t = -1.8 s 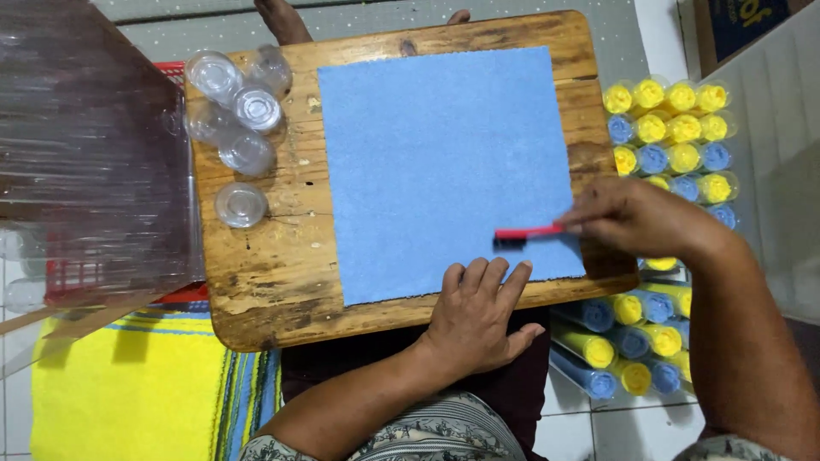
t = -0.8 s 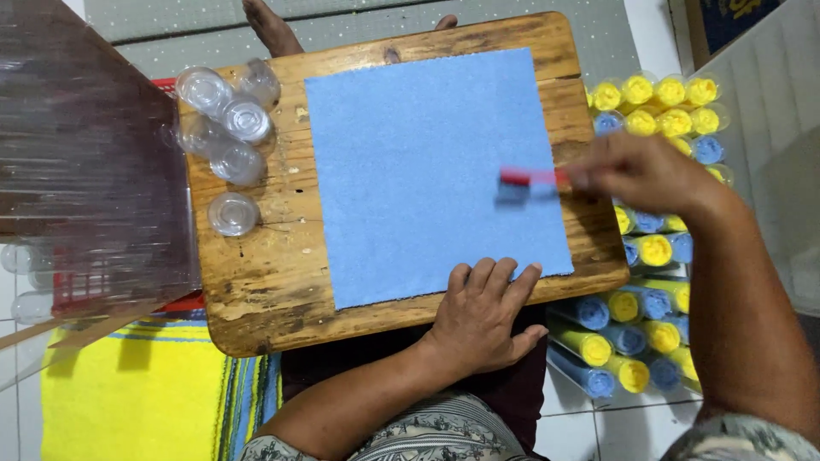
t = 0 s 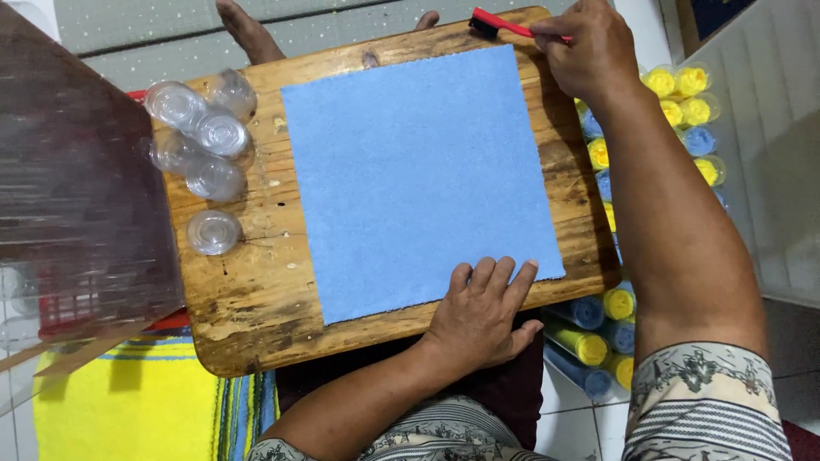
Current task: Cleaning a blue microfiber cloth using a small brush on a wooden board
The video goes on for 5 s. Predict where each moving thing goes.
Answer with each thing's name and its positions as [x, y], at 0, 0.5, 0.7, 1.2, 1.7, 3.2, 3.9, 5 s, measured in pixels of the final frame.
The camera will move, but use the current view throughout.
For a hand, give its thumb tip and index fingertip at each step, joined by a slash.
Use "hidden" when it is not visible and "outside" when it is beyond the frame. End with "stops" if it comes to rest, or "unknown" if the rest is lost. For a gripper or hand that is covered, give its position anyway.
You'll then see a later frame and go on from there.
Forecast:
small red brush with black bristles: [512, 27] [555, 239] [547, 182] [534, 20] [552, 47] [573, 265] outside [450, 112]
blue square microfiber cloth: [420, 182] [420, 182] [420, 182] [420, 182] [420, 182] [414, 207] [457, 357] [413, 192]
left hand: [537, 327]/[531, 262] [546, 325]/[540, 260] [546, 323]/[542, 262] [547, 326]/[543, 265] [537, 335]/[519, 270] [335, 328]/[334, 319] [191, 321]/[201, 297] [361, 277]/[351, 252]
right hand: [543, 36]/[535, 24] [597, 242]/[574, 227] [589, 182]/[571, 176] [562, 33]/[556, 20] [579, 73]/[570, 54] [572, 280]/[570, 272] [750, 179]/[759, 165] [466, 154]/[460, 139]

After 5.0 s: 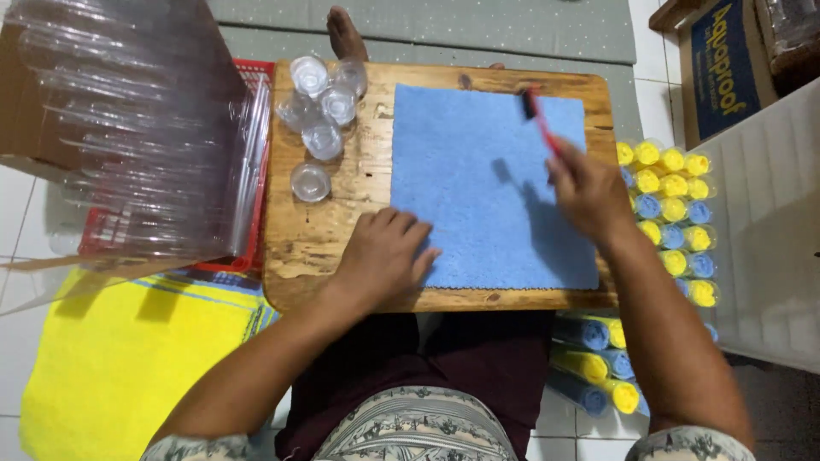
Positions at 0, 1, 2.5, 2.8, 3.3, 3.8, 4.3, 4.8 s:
small red brush with black bristles: [543, 128] [460, 283] [460, 263] [427, 264] [612, 256] [459, 245] [580, 242] [433, 240]
left hand: [432, 249]/[426, 227] [401, 283]/[395, 279] [399, 279]/[395, 260] [398, 279]/[395, 260] [397, 280]/[397, 253] [396, 280]/[397, 253] [400, 271]/[401, 243] [407, 265]/[404, 235]
right hand: [548, 163]/[544, 152] [480, 325]/[467, 295] [478, 309]/[471, 288] [452, 306]/[437, 284] [593, 303]/[590, 272] [480, 292]/[465, 261] [575, 293]/[573, 263] [459, 282]/[441, 254]

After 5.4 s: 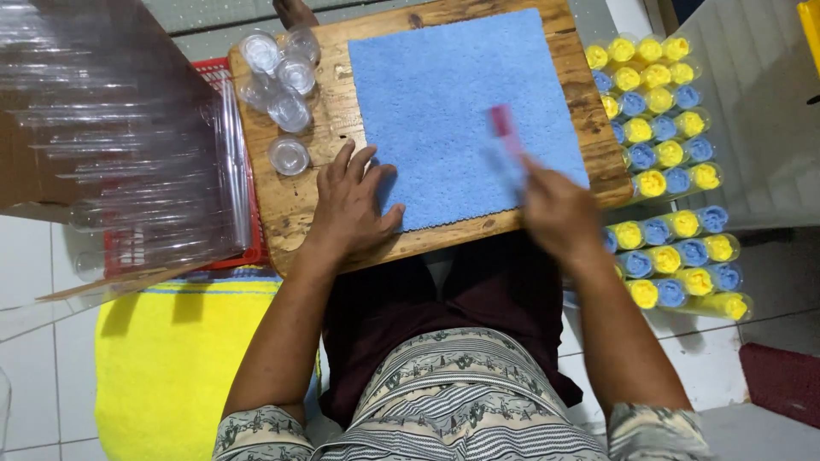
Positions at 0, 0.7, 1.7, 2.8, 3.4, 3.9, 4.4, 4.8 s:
small red brush with black bristles: [511, 138] [574, 143] [564, 137] [586, 111] [454, 134] [506, 104] [491, 121] [541, 83]
left hand: [400, 212]/[391, 173] [403, 208]/[389, 161] [403, 212]/[389, 167] [402, 192]/[389, 164] [401, 186]/[388, 157] [402, 186]/[389, 153] [403, 187]/[387, 153] [409, 184]/[390, 142]
right hand: [528, 186]/[516, 158] [589, 182]/[574, 153] [581, 176]/[566, 151] [592, 155]/[587, 125] [484, 171]/[462, 154] [524, 149]/[511, 122] [518, 155]/[496, 133] [554, 132]/[541, 102]

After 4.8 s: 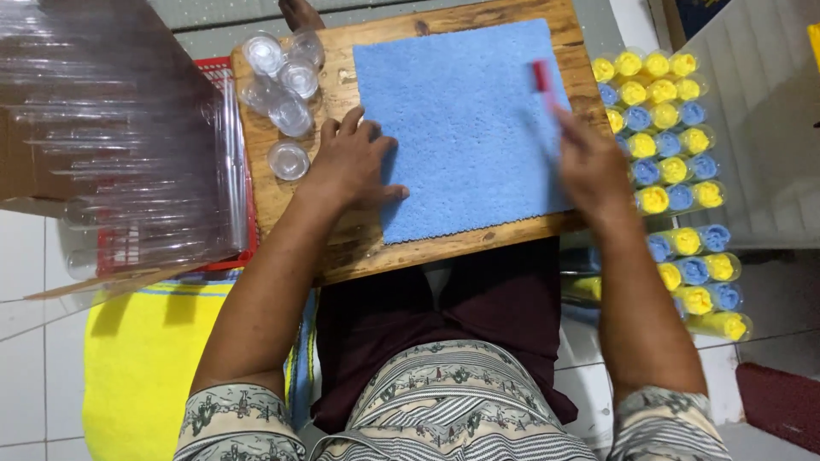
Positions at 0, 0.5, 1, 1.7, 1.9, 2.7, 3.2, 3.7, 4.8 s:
small red brush with black bristles: [548, 93] [450, 125] [522, 87] [554, 97] [580, 75] [572, 89] [400, 99] [570, 62] [482, 49]
left hand: [410, 192]/[392, 148] [403, 183]/[392, 140] [403, 171]/[391, 136] [396, 169]/[389, 127] [396, 169]/[391, 127] [389, 157]/[384, 113] [388, 147]/[382, 109] [390, 145]/[384, 105] [394, 137]/[393, 70]
right hand: [560, 144]/[548, 113] [477, 158]/[456, 142] [539, 140]/[527, 108] [567, 138]/[549, 116] [588, 124]/[576, 95] [585, 125]/[572, 103] [432, 130]/[407, 111] [578, 105]/[569, 76] [498, 81]/[485, 65]

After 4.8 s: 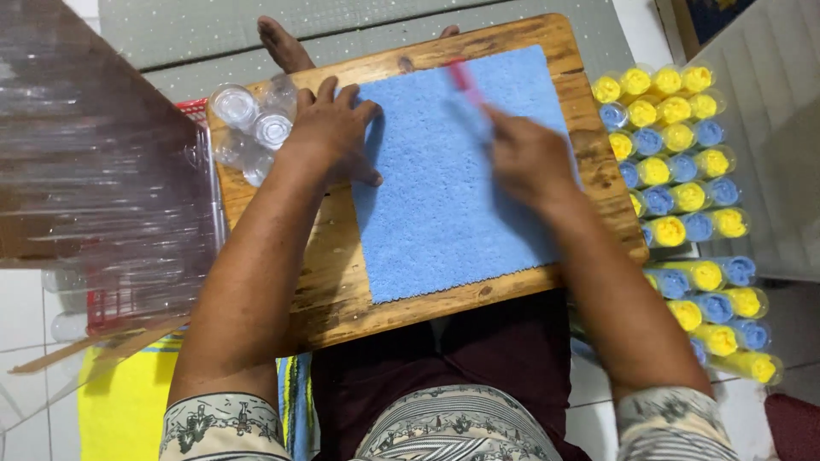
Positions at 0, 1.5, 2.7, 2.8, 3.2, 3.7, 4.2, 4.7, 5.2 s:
small red brush with black bristles: [471, 92] [412, 267] [385, 93] [406, 177] [416, 195] [400, 78] [439, 191] [432, 83] [456, 176]
left hand: [381, 186]/[378, 113] [424, 330]/[394, 290] [431, 339]/[401, 294] [443, 340]/[415, 292] [459, 330]/[433, 281] [466, 336]/[437, 286] [480, 330]/[455, 279] [485, 334]/[462, 282] [497, 327]/[476, 270]
right hand: [489, 128]/[476, 107] [467, 282]/[426, 262] [414, 101]/[400, 94] [446, 168]/[426, 167] [443, 188]/[441, 184] [436, 86]/[420, 80] [471, 182]/[460, 180] [470, 91]/[454, 83] [491, 171]/[478, 170]

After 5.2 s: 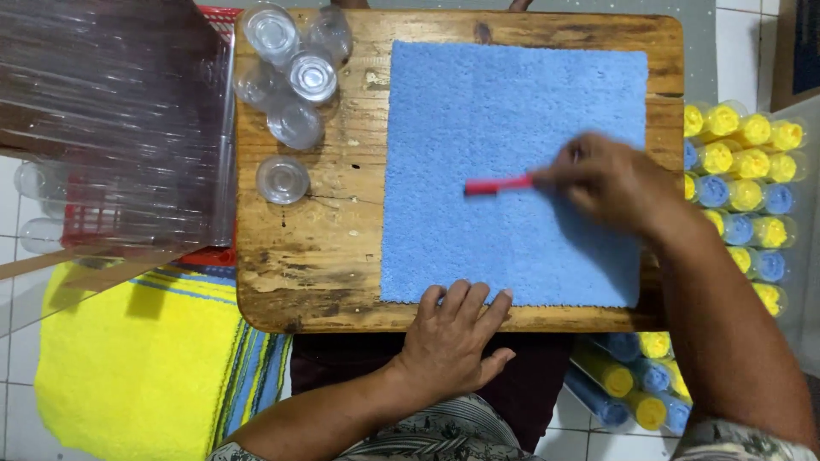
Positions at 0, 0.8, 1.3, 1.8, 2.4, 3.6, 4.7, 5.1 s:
small red brush with black bristles: [509, 183] [534, 260] [549, 21] [553, 267] [580, 39] [598, 230] [618, 271] [631, 102]
left hand: [510, 356]/[504, 294] [533, 352]/[525, 288] [528, 350]/[529, 291] [546, 354]/[546, 291] [545, 352]/[548, 291] [572, 361]/[583, 298] [601, 360]/[613, 295] [590, 351]/[610, 297]
right hand: [553, 189]/[536, 181] [588, 260]/[552, 248] [587, 40]/[573, 21] [608, 267]/[572, 257] [617, 64]/[608, 44] [659, 236]/[627, 224] [671, 272]/[643, 258] [663, 118]/[657, 106]

